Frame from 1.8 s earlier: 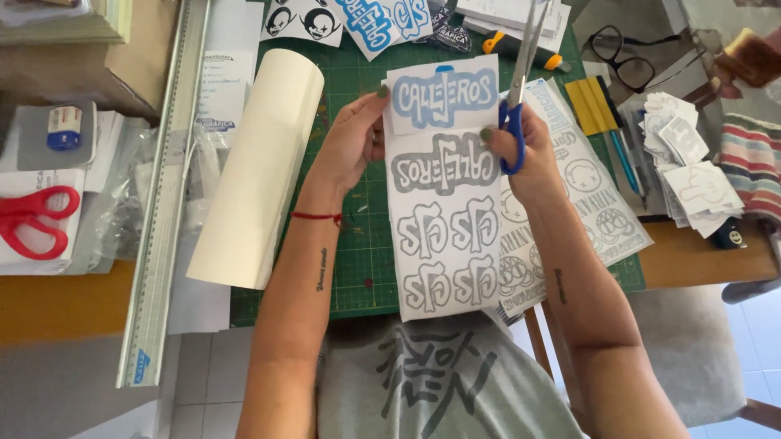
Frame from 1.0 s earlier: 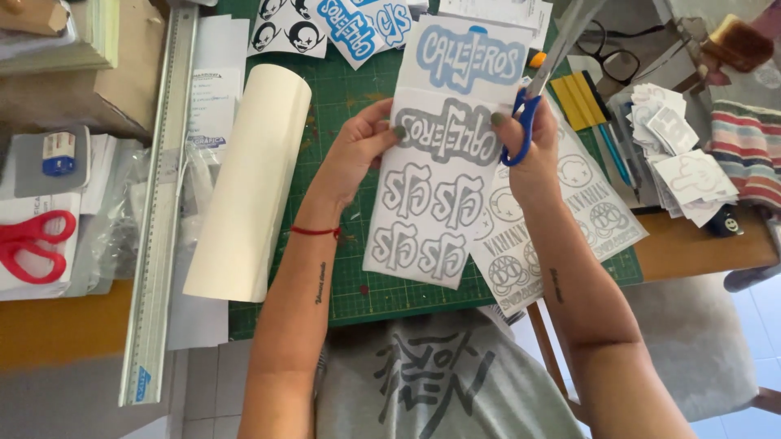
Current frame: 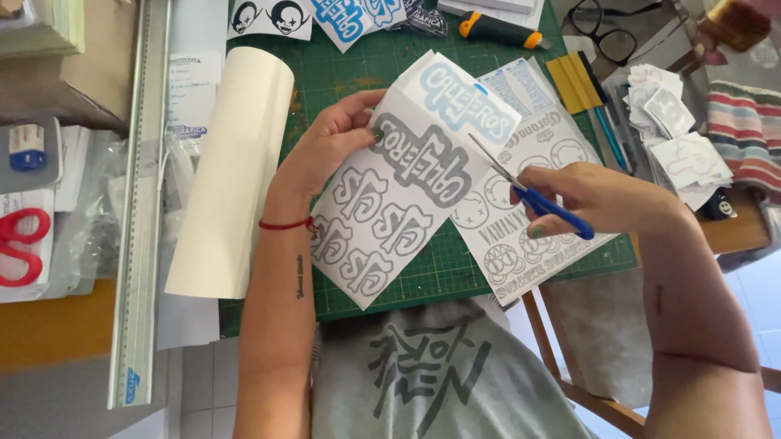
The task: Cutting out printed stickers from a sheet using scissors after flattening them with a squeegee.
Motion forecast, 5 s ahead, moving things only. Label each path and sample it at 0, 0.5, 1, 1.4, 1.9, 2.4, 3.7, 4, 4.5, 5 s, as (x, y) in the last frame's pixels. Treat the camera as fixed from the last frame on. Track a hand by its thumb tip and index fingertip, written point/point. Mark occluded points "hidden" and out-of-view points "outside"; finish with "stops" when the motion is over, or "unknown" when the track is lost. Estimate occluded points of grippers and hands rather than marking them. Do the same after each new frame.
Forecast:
blue-handled scissors: (522, 190) (522, 190) (522, 184) (521, 182) (522, 182) (523, 182) (517, 175) (517, 173) (511, 176) (504, 171)
sheet of grey Callejeros and CJS stickers: (397, 195) (394, 197) (394, 195) (395, 196) (395, 196) (395, 197) (401, 206) (402, 208) (405, 216) (407, 219)
left hand: (375, 135)/(397, 99) (388, 139)/(394, 81) (385, 134)/(388, 77) (388, 137)/(393, 80) (390, 136)/(394, 80) (390, 135)/(394, 79) (393, 136)/(400, 85) (393, 137)/(397, 84) (395, 112)/(402, 117) (399, 116)/(406, 123)
right hand: (532, 231)/(516, 208) (529, 235)/(520, 205) (531, 231)/(520, 201) (527, 228)/(517, 198) (530, 228)/(516, 197) (529, 226)/(519, 196) (519, 214)/(520, 191) (519, 209)/(528, 193) (514, 213)/(519, 194) (503, 209)/(505, 187)

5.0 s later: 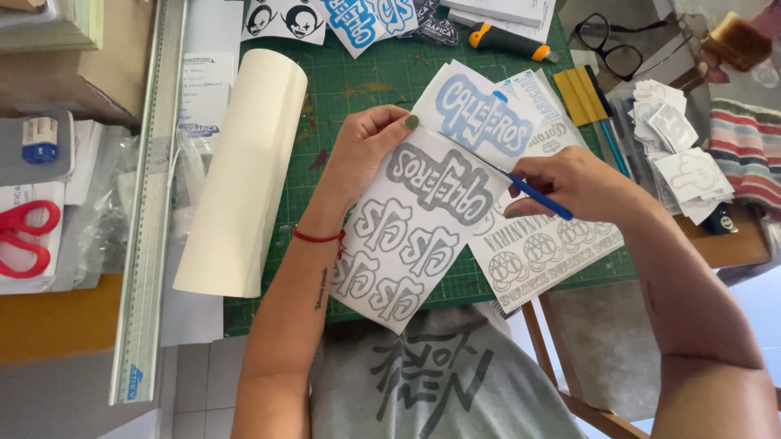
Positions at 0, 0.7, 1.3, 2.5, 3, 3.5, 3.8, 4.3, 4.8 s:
blue-handled scissors: (512, 179) (514, 178) (513, 172) (502, 163) (500, 162) (498, 167) (485, 165) (474, 169) (492, 184)
sheet of grey Callejeros and CJS stickers: (416, 223) (415, 223) (414, 221) (409, 227) (410, 227) (408, 232) (399, 233) (397, 233) (393, 229)
blue Callejeros sticker: (483, 115) (488, 114) (484, 113) (485, 112) (477, 109) (473, 116) (473, 119) (464, 124) (440, 104)
left hand: (412, 122)/(419, 129) (418, 127)/(426, 120) (419, 129)/(429, 119) (423, 139)/(426, 107) (425, 140)/(428, 100) (423, 131)/(429, 111) (411, 121)/(427, 123) (410, 123)/(414, 121) (401, 110)/(404, 108)
right hand: (511, 217)/(513, 195) (512, 215)/(514, 195) (513, 204)/(511, 190) (500, 200)/(499, 178) (495, 196)/(482, 170) (496, 201)/(481, 173) (494, 204)/(487, 175) (486, 205)/(484, 183) (471, 202)/(486, 180)

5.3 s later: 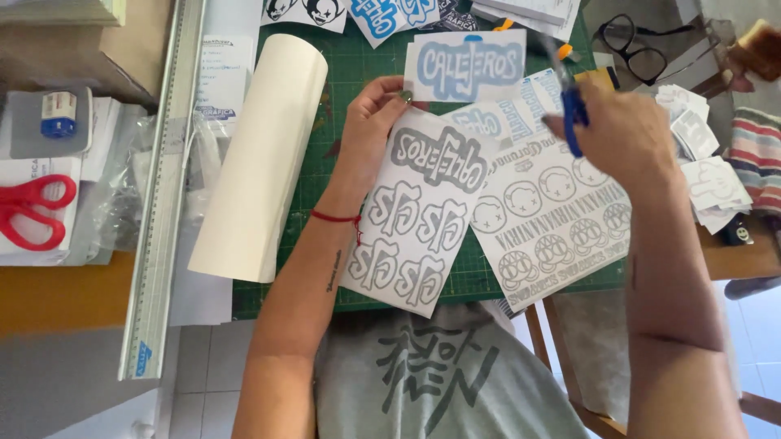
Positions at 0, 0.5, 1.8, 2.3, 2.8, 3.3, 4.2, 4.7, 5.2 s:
blue-handled scissors: (567, 89) (545, 18) (463, 140) (461, 135) (463, 132) (461, 129) (473, 106) (483, 96) (504, 84)
blue Callejeros sticker: (467, 66) (477, 58) (397, 103) (401, 108) (397, 106) (411, 119) (401, 108) (422, 87) (433, 90)
left hand: (407, 97)/(410, 85) (413, 117)/(424, 85) (383, 87)/(382, 69) (389, 91)/(397, 75) (381, 88)/(389, 68) (403, 102)/(415, 82) (380, 90)/(379, 56) (399, 89)/(391, 80) (445, 123)/(440, 115)
right hand: (548, 122)/(580, 106) (517, 53)/(533, 26) (460, 173)/(458, 154) (457, 168)/(454, 153) (451, 164)/(466, 154) (449, 168)/(456, 149) (458, 132)/(465, 131) (464, 117)/(467, 117) (481, 104)/(483, 108)

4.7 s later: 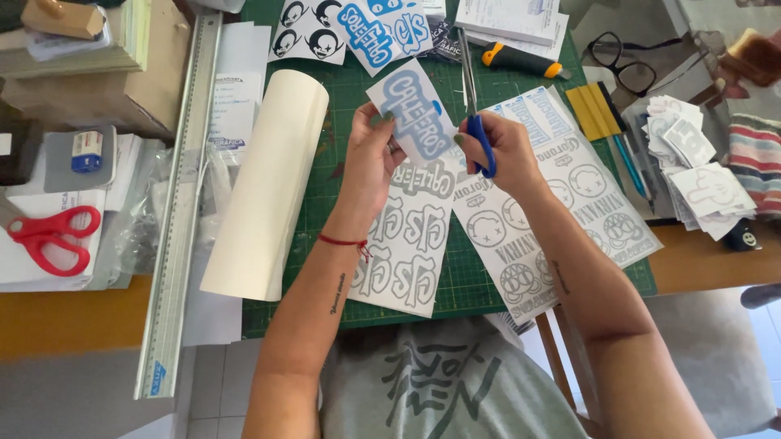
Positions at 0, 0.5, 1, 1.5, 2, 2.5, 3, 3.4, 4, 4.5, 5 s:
blue-handled scissors: (473, 117) (492, 105) (483, 113) (527, 86) outside (761, 148) (595, 155) (481, 174) (483, 182) (559, 232) (579, 242)
blue Callejeros sticker: (414, 111) (424, 114) (433, 107) (454, 93) (739, 106) (694, 137) (680, 141) stops
thin white paper scrap: hidden hidden hidden hidden hidden hidden hidden hidden (421, 156) (397, 111) (381, 84)
left hand: (393, 114)/(386, 106) (439, 143)/(434, 136) (412, 116)/(415, 121) (413, 123)/(425, 120) (452, 186)/(466, 168) (451, 184)/(463, 167) (462, 169)/(465, 138) (452, 165)/(456, 153) (452, 166)/(457, 159) (401, 112)/(399, 108) (366, 85)/(374, 92)
right hand: (457, 137)/(460, 137) (471, 124)/(474, 128) (466, 132)/(473, 137) (511, 110)/(513, 116) outside (729, 164)/(738, 158) (577, 179)/(577, 157) (502, 213)/(460, 206) (541, 207)/(465, 222) (603, 278)/(520, 256) (615, 292)/(538, 265)

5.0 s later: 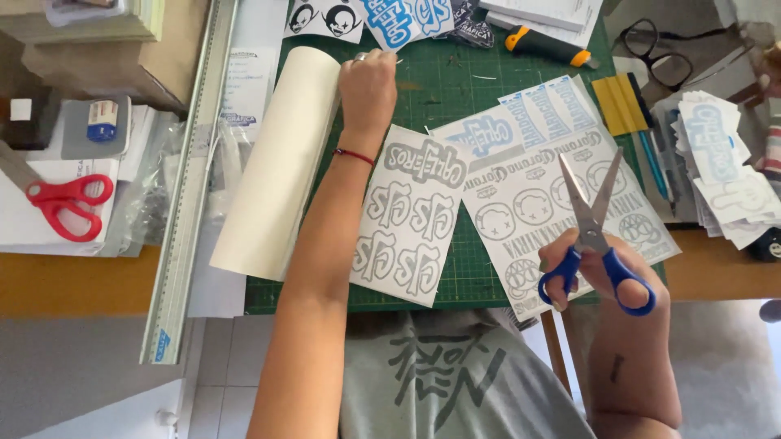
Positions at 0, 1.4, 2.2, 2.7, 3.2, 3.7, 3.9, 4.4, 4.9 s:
blue-handled scissors: (592, 238) (474, 117) (501, 103) (533, 87) (486, 119) (511, 102) (529, 93) (508, 108) (547, 92)
sheet of grey Callejeros and CJS stickers: (411, 217) (411, 217) (410, 215) (414, 212) (435, 231) (445, 217) (447, 208) (448, 231) (456, 207)
thin white paper scrap: (398, 62) (365, 74) stops
left hand: (382, 63)/(390, 71) (420, 122)/(418, 97) (411, 116)/(424, 89) (407, 116)/(422, 86) (433, 123)/(447, 100) (422, 120)/(437, 96) (415, 112)/(432, 87) (438, 132)/(456, 112) (416, 110)/(425, 87)
right hand: (625, 292)/(547, 259) (473, 139)/(476, 116) (482, 143)/(485, 116) (505, 128)/(508, 103) (473, 161)/(475, 136) (494, 147)/(494, 121) (505, 138)/(510, 113) (482, 146)/(489, 115) (512, 139)/(518, 107)

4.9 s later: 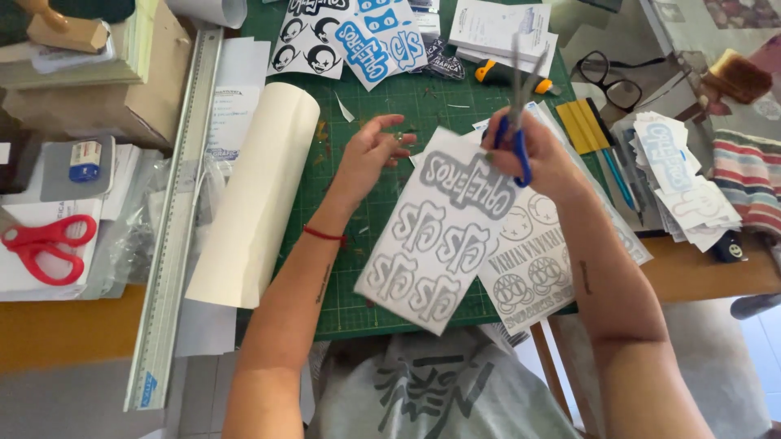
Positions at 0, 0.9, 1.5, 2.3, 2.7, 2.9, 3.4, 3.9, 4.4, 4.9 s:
blue-handled scissors: (515, 119) (636, 79) (515, 109) (497, 119) (500, 116) (500, 115) (503, 113) (507, 112) (505, 111) (500, 114)
sheet of grey Callejeros and CJS stickers: (439, 229) (480, 126) (382, 71) (386, 69) (387, 67) (386, 65) (381, 64) (391, 74) (393, 75) (387, 80)
left hand: (395, 141)/(403, 119) (437, 178)/(442, 168) (327, 96)/(315, 74) (325, 91)/(314, 73) (326, 93)/(316, 75) (325, 94)/(314, 74) (321, 92)/(309, 71) (331, 97)/(322, 76) (331, 99)/(324, 77) (332, 105)/(323, 83)
right hand: (487, 164)/(489, 134) (588, 89)/(610, 80) (480, 145)/(494, 115) (476, 162)/(477, 139) (477, 152)/(478, 138) (477, 147)/(481, 141) (479, 143)/(488, 144) (483, 144)/(488, 139) (482, 141)/(489, 143) (477, 142)/(485, 142)

